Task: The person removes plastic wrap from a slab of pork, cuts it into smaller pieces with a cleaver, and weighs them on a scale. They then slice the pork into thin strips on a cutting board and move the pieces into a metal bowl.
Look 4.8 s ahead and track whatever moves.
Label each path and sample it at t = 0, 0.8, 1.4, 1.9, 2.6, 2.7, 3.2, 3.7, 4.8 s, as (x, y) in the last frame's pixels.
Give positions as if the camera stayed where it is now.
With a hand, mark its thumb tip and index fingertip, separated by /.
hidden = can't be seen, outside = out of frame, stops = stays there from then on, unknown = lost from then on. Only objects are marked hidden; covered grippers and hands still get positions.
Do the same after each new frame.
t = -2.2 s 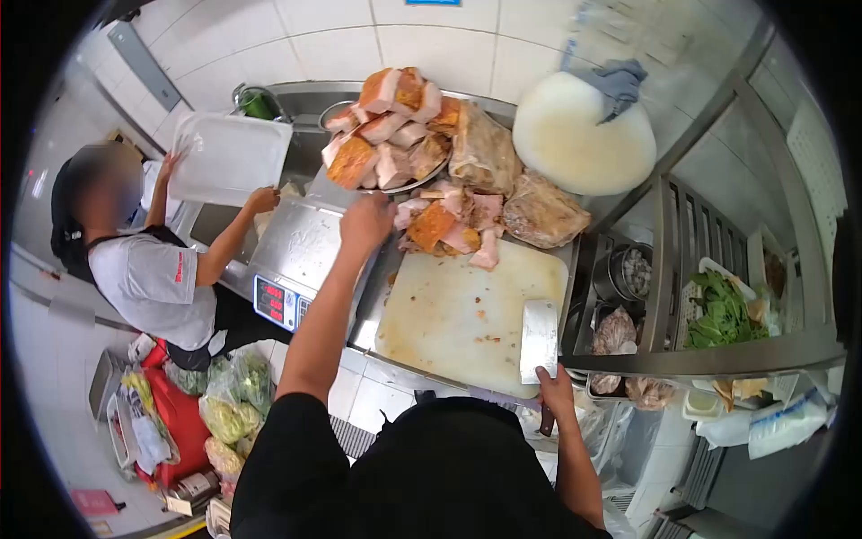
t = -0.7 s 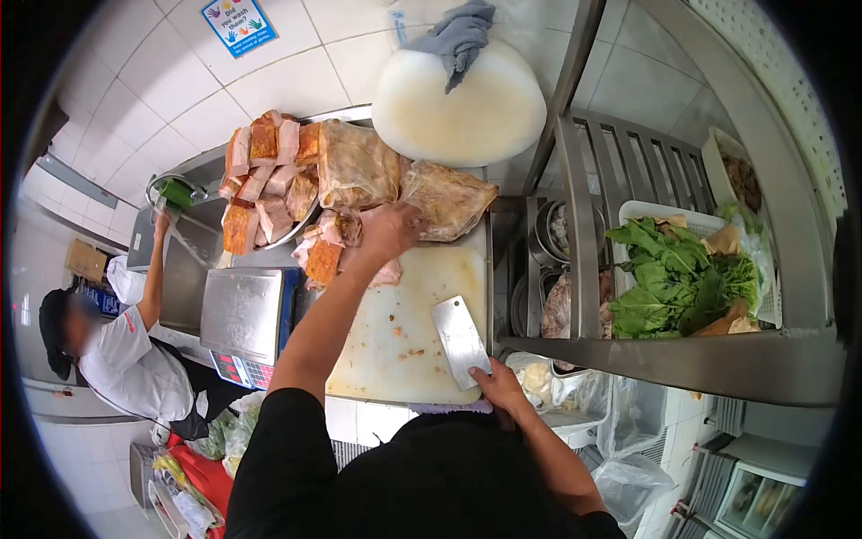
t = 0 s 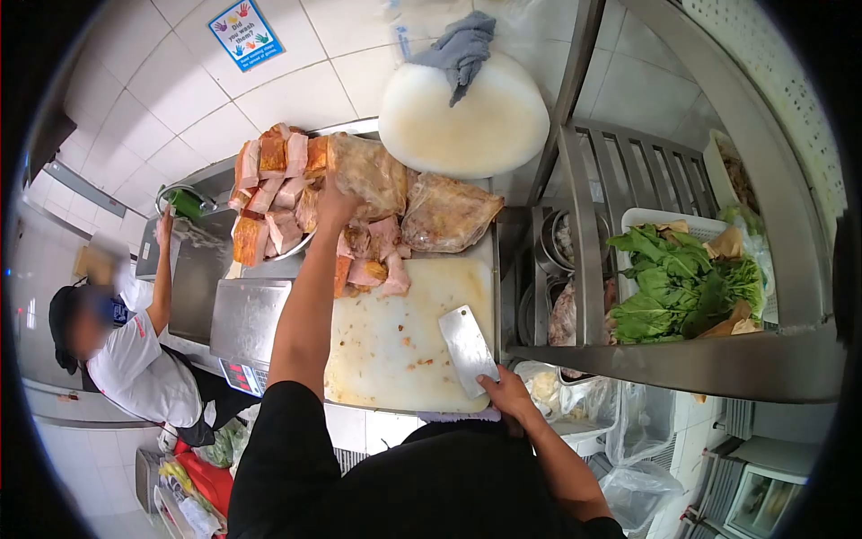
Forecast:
steel cleaver with wooden handle: (469, 352) (465, 350) (465, 350) (453, 258) (418, 200) (421, 202) (427, 204) (396, 186) (413, 272)
large pork slab with orange skin: (369, 175) (368, 175) (377, 161) (372, 167) (380, 163) (377, 164) (386, 168) (370, 178) (379, 192)
clear plastic wrap: (369, 175) (368, 175) (377, 161) (372, 167) (380, 163) (377, 164) (386, 168) (370, 178) (379, 192)
left hand: (361, 198)/(332, 177) (362, 180)/(359, 186) (381, 170)/(361, 165) (378, 171)/(365, 170) (389, 191)/(362, 172) (387, 187)/(357, 168) (356, 165)/(383, 165) (338, 176)/(358, 161) (363, 146)/(353, 140)
right hand: (479, 378)/(486, 377) (476, 376)/(483, 377) (475, 376)/(482, 377) (460, 300)/(468, 289) (431, 224)/(434, 218) (433, 224)/(435, 216) (440, 225)/(446, 220) (422, 216)/(428, 215) (426, 291)/(431, 295)

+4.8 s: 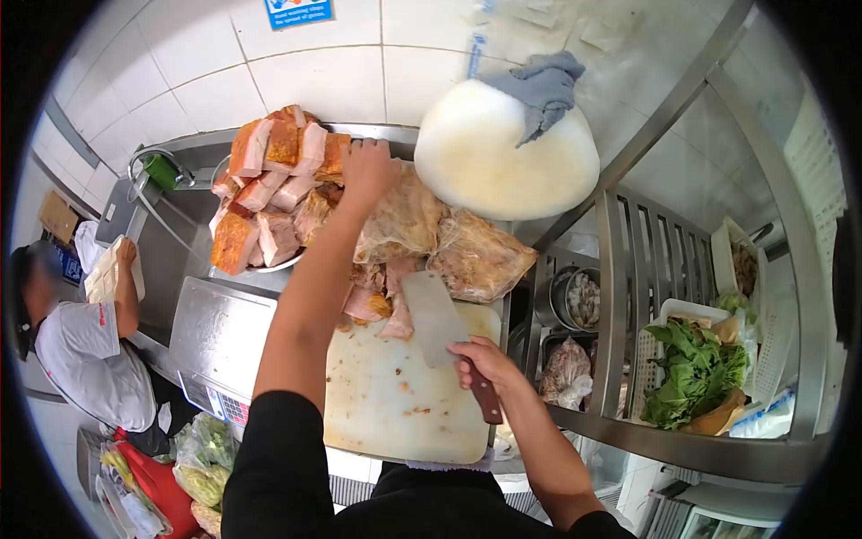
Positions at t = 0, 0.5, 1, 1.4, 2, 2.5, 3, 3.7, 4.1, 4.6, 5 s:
steel cleaver with wooden handle: (435, 321) (429, 293) (437, 301) (454, 346) (496, 412) (492, 433) (493, 447) (495, 433) (491, 466) (501, 433) (506, 418)
large pork slab with orange skin: (399, 216) (403, 211) (397, 223) (401, 264) (386, 380) stops
clear plastic wrap: (399, 216) (403, 211) (397, 223) (401, 264) (386, 380) stops
pork chunk with orange skin: (326, 301) (326, 301) (326, 301) (324, 303) (321, 306) hidden hidden (330, 266) stops
bunch of pink pork trimmings: (381, 291) (381, 291) (381, 291) (381, 291) (381, 291) (380, 237) (395, 225) (394, 237) stops
left hand: (394, 159)/(382, 148) (407, 169)/(395, 157) (412, 167)/(396, 166) (411, 292)/(390, 313) (328, 333)/(295, 302) (398, 235)/(364, 205) (404, 238)/(390, 206) (388, 306)/(375, 282) (392, 285)/(386, 265) (405, 365)/(402, 344) (433, 395)/(421, 379)
right hand: (448, 346)/(452, 349) (435, 307)/(443, 314) (442, 315)/(448, 321) (457, 373)/(456, 372) (493, 449)/(494, 448) (485, 470)/(486, 471) (486, 483)/(488, 484) (492, 470)/(493, 469) (481, 498)/(481, 500) (496, 472)/(496, 470) (507, 454)/(505, 450)

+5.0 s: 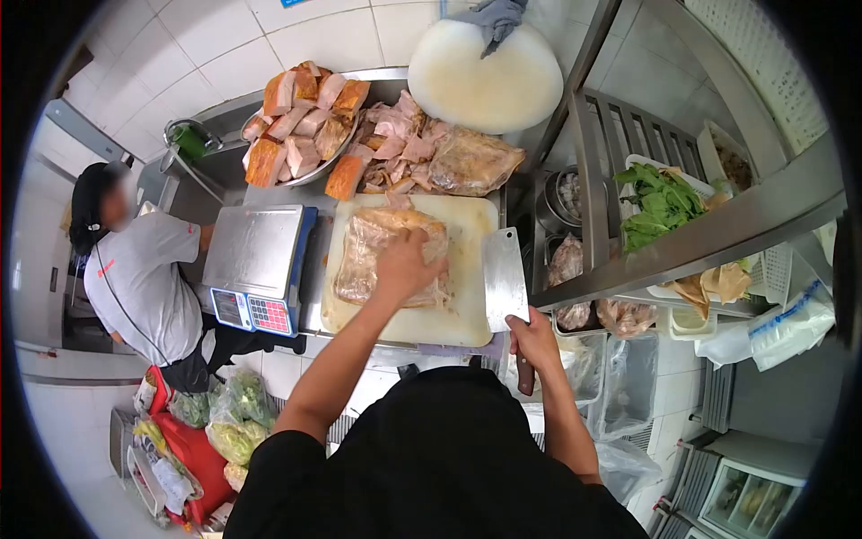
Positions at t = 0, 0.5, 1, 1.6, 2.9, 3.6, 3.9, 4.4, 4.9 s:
steel cleaver with wooden handle: (504, 280) (492, 254) (432, 241) (434, 252) (430, 236) (499, 263) (501, 265) (476, 213) (477, 206)
large pork slab with orange skin: (393, 257) (391, 257) (391, 270) (386, 272) (389, 272) (441, 231) (430, 237) (422, 235) (417, 241)
clear plastic wrap: (393, 257) (390, 257) (393, 270) (373, 285) (385, 289) (404, 224) (374, 236) (396, 242) (385, 248)
left hand: (433, 257)/(423, 245) (415, 250)/(413, 256) (401, 277)/(407, 280) (351, 308)/(359, 296) (373, 321)/(375, 316) (369, 187)/(369, 199) (309, 236)/(314, 241) (371, 279)/(371, 278) (391, 283)/(351, 266)
right hand: (508, 318)/(508, 318) (503, 301)/(502, 299) (461, 268)/(464, 260) (465, 277)/(465, 272) (465, 264)/(468, 258) (496, 277)/(497, 278) (507, 293)/(510, 293) (496, 246)/(505, 239) (496, 239)/(503, 232)

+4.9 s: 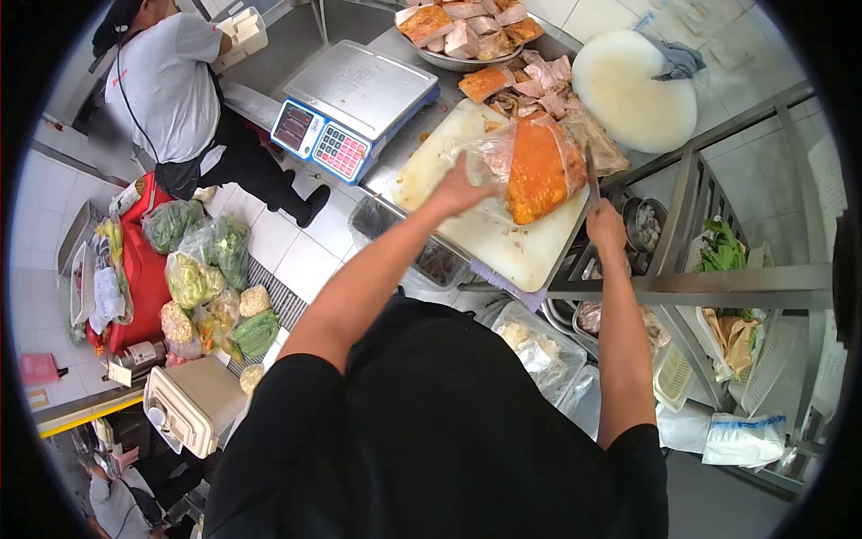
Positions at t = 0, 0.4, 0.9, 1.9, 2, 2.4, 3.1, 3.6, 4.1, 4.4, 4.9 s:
steel cleaver with wooden handle: (593, 175) (597, 186) (560, 211) (563, 236) (564, 241) (563, 261) (553, 342) (532, 396) (534, 395) (512, 417) (515, 418)
large pork slab with orange skin: (539, 167) (539, 169) (517, 171) (520, 151) stops
clear plastic wrap: (501, 156) (488, 165) (512, 141) (494, 157) (491, 180) (440, 159) (436, 190) (427, 177) (449, 195) (531, 276) (571, 356)
left hand: (497, 186)/(459, 152) (479, 197)/(479, 202) (534, 86)/(540, 89) (516, 206)/(520, 192) (504, 195)/(514, 188) (473, 187)/(481, 139) (444, 197)/(453, 183) (452, 206)/(453, 177) (450, 193)/(457, 190) (545, 277)/(558, 271) (566, 380)/(580, 380)
right hand: (593, 209)/(599, 208) (596, 216)/(602, 216) (555, 221)/(556, 228) (559, 268)/(559, 273) (558, 272)/(557, 276) (553, 294)/(550, 298) (534, 367)/(531, 367) (517, 406)/(512, 408) (517, 406)/(512, 408) (497, 425)/(493, 427) (501, 425)/(496, 426)

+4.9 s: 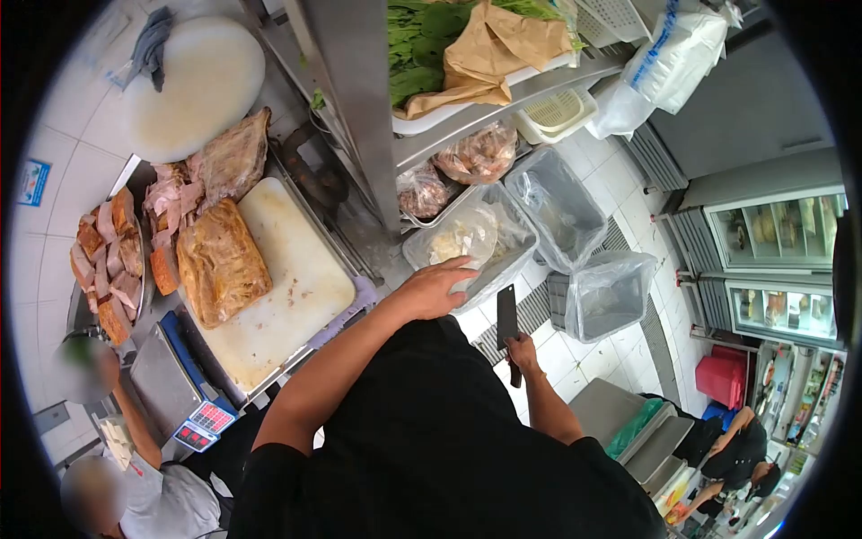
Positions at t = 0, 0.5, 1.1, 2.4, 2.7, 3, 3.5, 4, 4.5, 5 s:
steel cleaver with wooden handle: (506, 318) (498, 297) (301, 239) (331, 230) (350, 243) (357, 249) (349, 248) (347, 257) stops
large pork slab with orange skin: (222, 263) (222, 263) (235, 260) (269, 276) stops
small pork scrap: hidden hidden hidden (200, 293) (179, 252) hidden hidden hidden hidden hidden
left hand: (459, 299)/(473, 273) (220, 235)/(208, 230) (213, 279)/(206, 270) (224, 301)/(208, 282) (187, 248)/(184, 247) (202, 256)/(197, 234) (226, 295)/(222, 285) (235, 291)/(226, 274) (229, 293)/(223, 273) (243, 318)/(237, 316)
right hand: (505, 337)/(506, 339) (508, 321)/(509, 323) (330, 266)/(338, 258) (362, 255)/(367, 258) (378, 271)/(385, 276) (385, 281)/(392, 286) (377, 274)/(384, 279) (375, 285)/(381, 289) stops

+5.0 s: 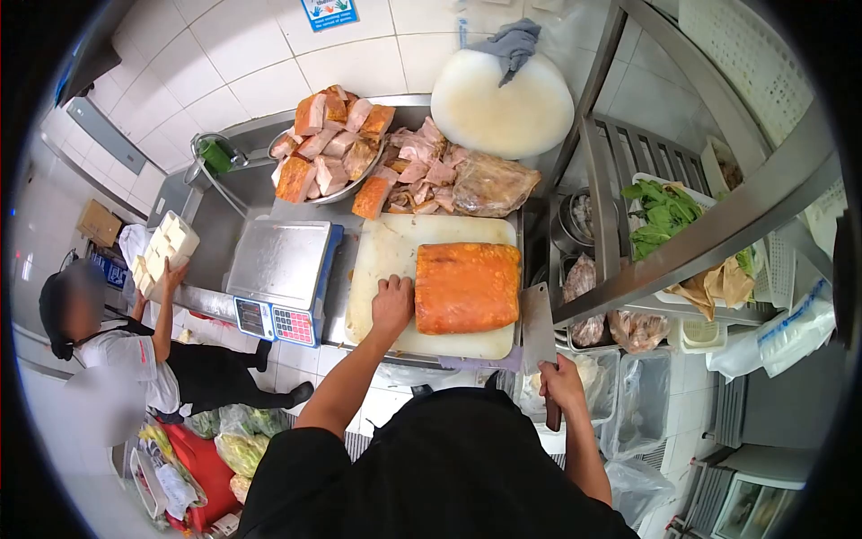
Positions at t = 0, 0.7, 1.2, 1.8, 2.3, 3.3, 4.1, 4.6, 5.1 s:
steel cleaver with wooden handle: (537, 327) (535, 325) (541, 335) (535, 320) (511, 282) (518, 306) (503, 294) (443, 269) (444, 267)
large pork slab with orange skin: (466, 287) (466, 287) (466, 287) (466, 289) (440, 289) stops
left hand: (410, 294)/(406, 288) (424, 194)/(419, 188) (408, 239)/(402, 227) (451, 253)/(441, 245) (390, 305)/(391, 299) (410, 309)/(399, 300) (417, 250)/(421, 247) (404, 282)/(387, 260) (407, 281)/(388, 265)
right hand: (540, 362)/(541, 368) (538, 362)/(540, 368) (542, 370)/(542, 377) (537, 357)/(537, 359) (523, 316)/(527, 317) (537, 336)/(542, 334) (517, 331)/(525, 327) (465, 308)/(475, 304) (467, 306)/(474, 302)

